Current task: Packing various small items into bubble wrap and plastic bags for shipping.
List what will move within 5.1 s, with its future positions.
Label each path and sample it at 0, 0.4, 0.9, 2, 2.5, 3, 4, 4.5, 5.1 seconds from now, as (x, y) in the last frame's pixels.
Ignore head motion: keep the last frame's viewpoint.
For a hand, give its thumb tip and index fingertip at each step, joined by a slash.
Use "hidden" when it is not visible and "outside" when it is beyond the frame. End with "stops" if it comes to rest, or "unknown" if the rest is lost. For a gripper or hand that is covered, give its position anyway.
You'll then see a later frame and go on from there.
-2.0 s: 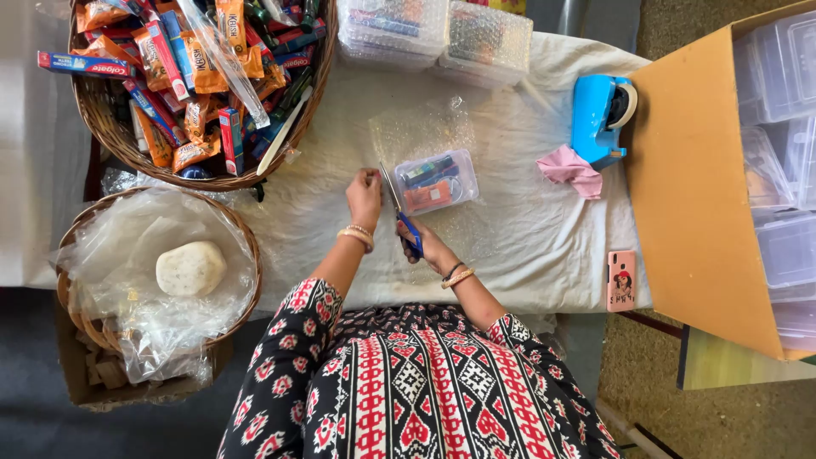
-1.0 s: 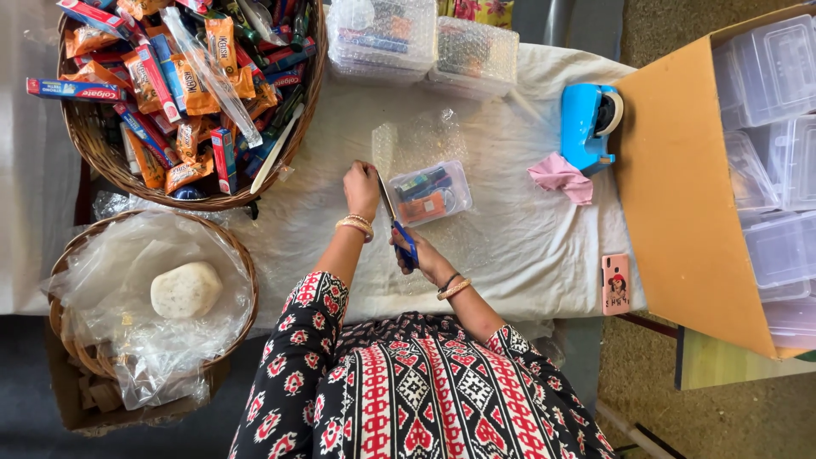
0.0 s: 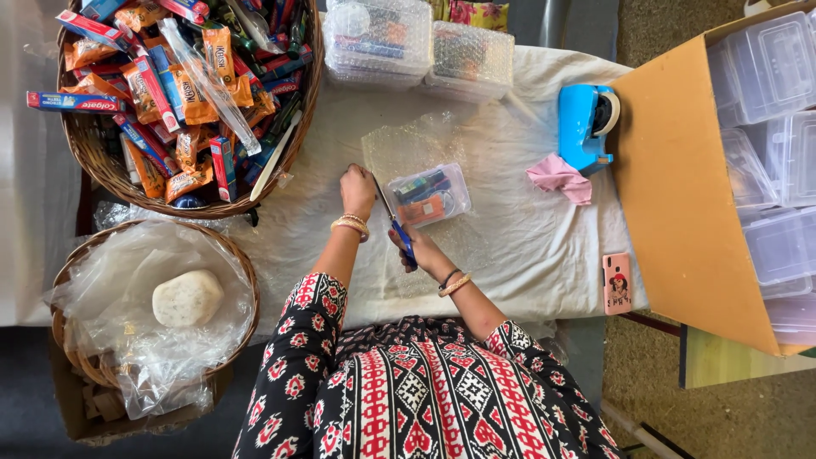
blue-handled scissors: (394, 223) (395, 224) (397, 217) (392, 202) (395, 205) (396, 211) stops
left hand: (365, 169)/(365, 174) (368, 171)/(365, 174) (368, 168)/(370, 175) (370, 174)/(374, 175) (370, 161)/(367, 163) (372, 164)/(373, 169) (368, 149)/(375, 147) (369, 143)/(368, 149) (367, 143)/(366, 150)
right hand: (389, 232)/(395, 240) (388, 231)/(395, 240) (390, 224)/(394, 228) (384, 210)/(391, 217) (388, 211)/(391, 215) (390, 218)/(389, 216) (394, 224)/(392, 219) stops

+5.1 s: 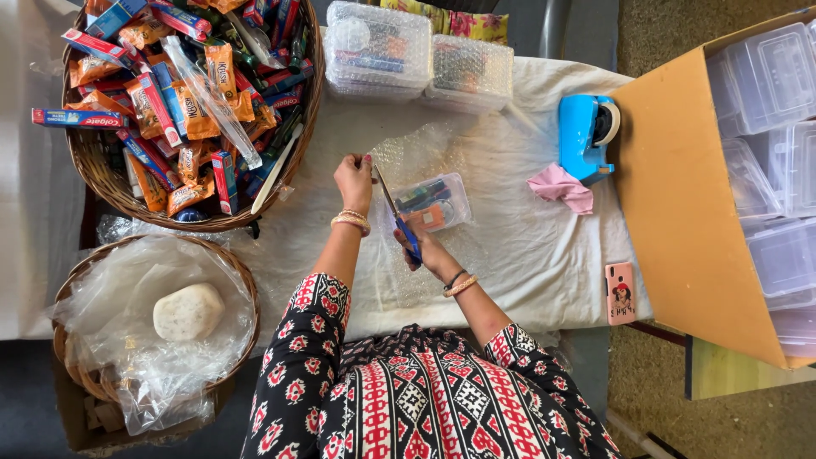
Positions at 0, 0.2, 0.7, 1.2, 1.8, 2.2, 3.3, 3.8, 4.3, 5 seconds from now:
blue-handled scissors: (399, 222) (399, 222) (398, 221) (396, 214) (397, 209) (493, 231) (542, 237) (542, 237) (542, 237) (549, 230)
bubble wrap sheet: (426, 191) (426, 191) (426, 193) (425, 193) (425, 196) (416, 206) stops
thin bubble wrap strip: hidden hidden hidden hidden hidden (349, 223) (527, 333) (523, 385) hidden hidden
left hand: (368, 154)/(368, 160) (369, 153)/(368, 159) (366, 153)/(366, 159) (365, 155)/(364, 161) (365, 161)/(365, 164) (335, 200)/(338, 205) (500, 273)/(499, 269) (484, 267)/(484, 266) (447, 252)/(446, 250) (383, 246)/(369, 220)
right hand: (395, 229)/(396, 234) (398, 227)/(396, 241) (394, 229)/(394, 237) (391, 224)/(396, 231) (391, 217)/(390, 219) (492, 250)/(503, 237) (543, 358)/(543, 361) (557, 398)/(556, 397) (549, 357)/(547, 355) (508, 242)/(512, 223)

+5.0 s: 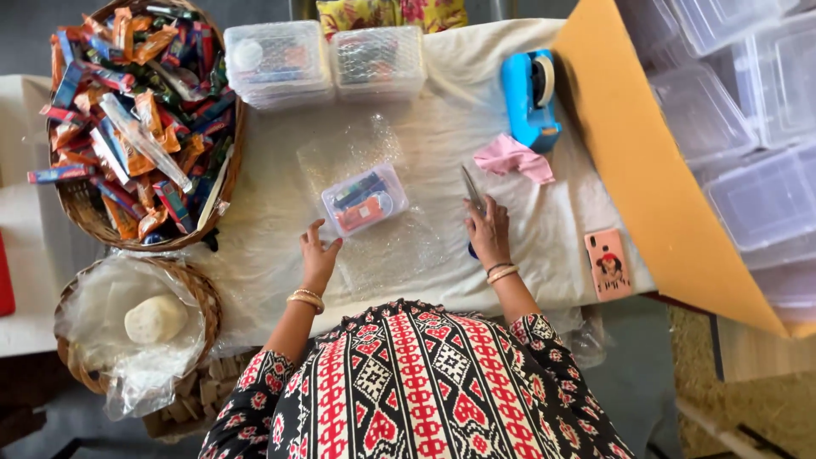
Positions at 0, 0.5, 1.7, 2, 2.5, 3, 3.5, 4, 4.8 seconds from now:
bubble wrap sheet: (370, 207) (370, 207) (349, 183) (350, 173) (353, 174) (349, 174) (349, 179) (353, 186) (360, 189)
left hand: (341, 243)/(322, 220) (313, 219)/(313, 200) (323, 245)/(316, 224) (308, 196)/(296, 204) (347, 211)/(348, 189) (348, 216)/(355, 182) (348, 215)/(356, 183) (349, 213)/(352, 192) (303, 183)/(306, 186)
right hand: (467, 220)/(465, 199) (483, 230)/(485, 213) (385, 193)/(386, 184) (372, 169)/(379, 162) (384, 176)/(371, 155) (351, 142)/(337, 116) (342, 152)/(344, 145) (351, 200)/(347, 182) (355, 212)/(345, 185)

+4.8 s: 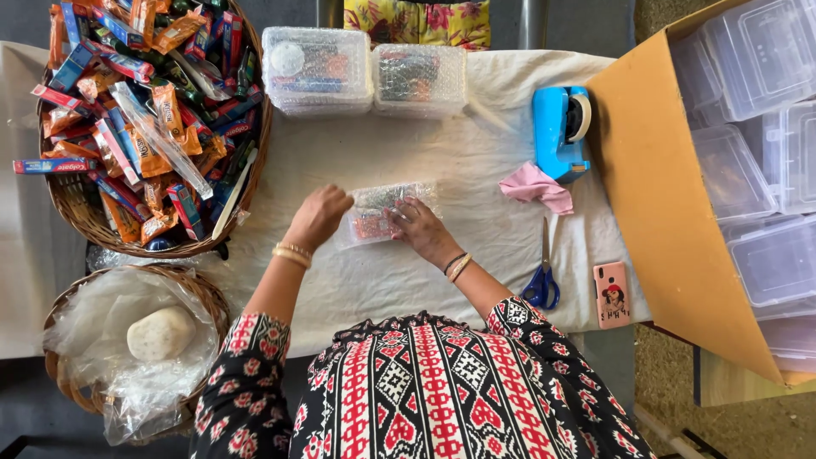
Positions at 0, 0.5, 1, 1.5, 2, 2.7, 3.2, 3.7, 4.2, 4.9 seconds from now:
left hand: (340, 204)/(343, 207) (378, 245)/(377, 206) (369, 238)/(379, 212) (369, 237)/(389, 210) (373, 236)/(388, 210) (374, 238)/(395, 209) (373, 238)/(395, 209) (315, 196)/(319, 178) (329, 195)/(335, 191) (379, 239)/(381, 208)
right hand: (392, 237)/(385, 210) (395, 232)/(386, 208) (426, 215)/(416, 206) (426, 217)/(422, 209) (414, 184)/(411, 178) (405, 207)/(412, 178) (405, 206)/(408, 174) (400, 213)/(382, 201) (401, 214)/(384, 202) (402, 229)/(396, 207)

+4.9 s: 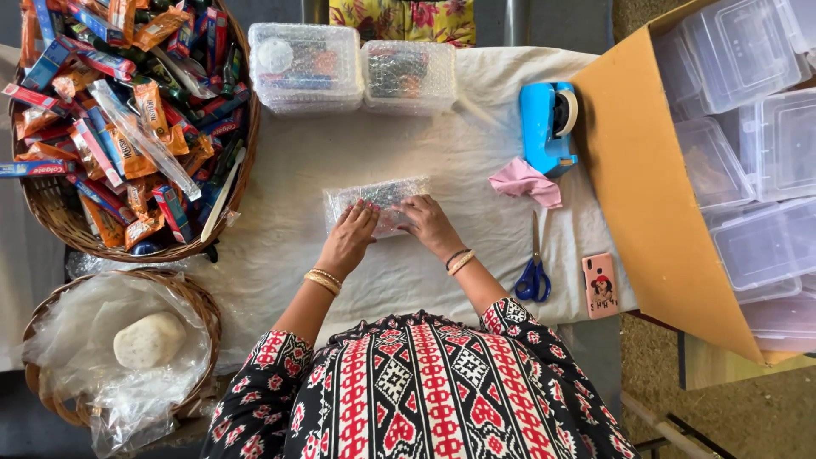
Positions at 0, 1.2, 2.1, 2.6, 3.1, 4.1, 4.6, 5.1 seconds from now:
right hand: (399, 228)/(392, 206) (458, 204)/(462, 188) (566, 156)/(568, 158) (554, 169)/(556, 169) (513, 186)/(513, 187) (390, 211)/(405, 202) (398, 216)/(413, 205) (411, 216)/(424, 208)

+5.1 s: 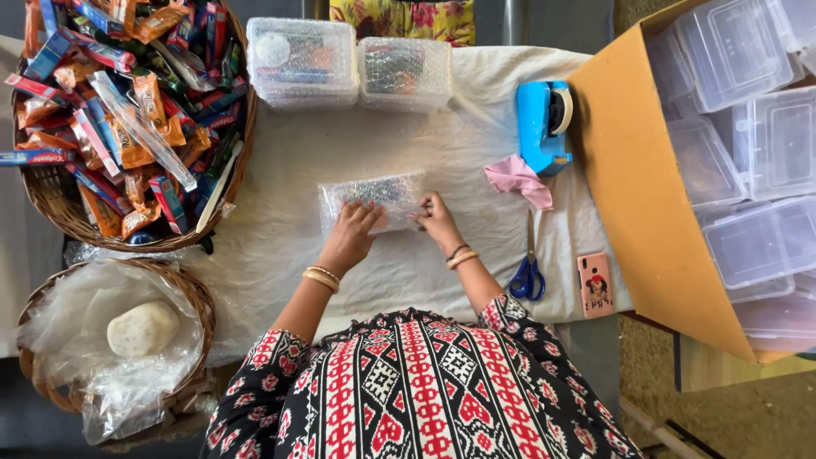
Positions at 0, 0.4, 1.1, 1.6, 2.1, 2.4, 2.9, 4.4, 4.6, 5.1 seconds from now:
small clear plastic box of toiletries: (372, 204) (382, 206) (392, 186) (404, 190) (407, 193) (407, 193) (405, 194) (397, 187) stops
bubble wrap sheet: (372, 204) (382, 206) (393, 184) (404, 187) (407, 189) (408, 189) (405, 190) (398, 183) (398, 182) (392, 186)
left hand: (369, 232)/(379, 206) (371, 196)/(366, 169) (390, 210)/(364, 165) (405, 198)/(383, 177) (403, 191)/(392, 176) (402, 193)/(392, 179) (402, 193)/(392, 179) (383, 201)/(384, 191) (388, 208)/(390, 186) (393, 216)/(397, 195)
right hand: (409, 213)/(422, 205) (412, 234)/(411, 238) (411, 199)/(417, 169) (416, 199)/(426, 173) (420, 192)/(434, 179) (425, 192)/(430, 181) (410, 197)/(424, 183) (406, 192)/(410, 172) stops

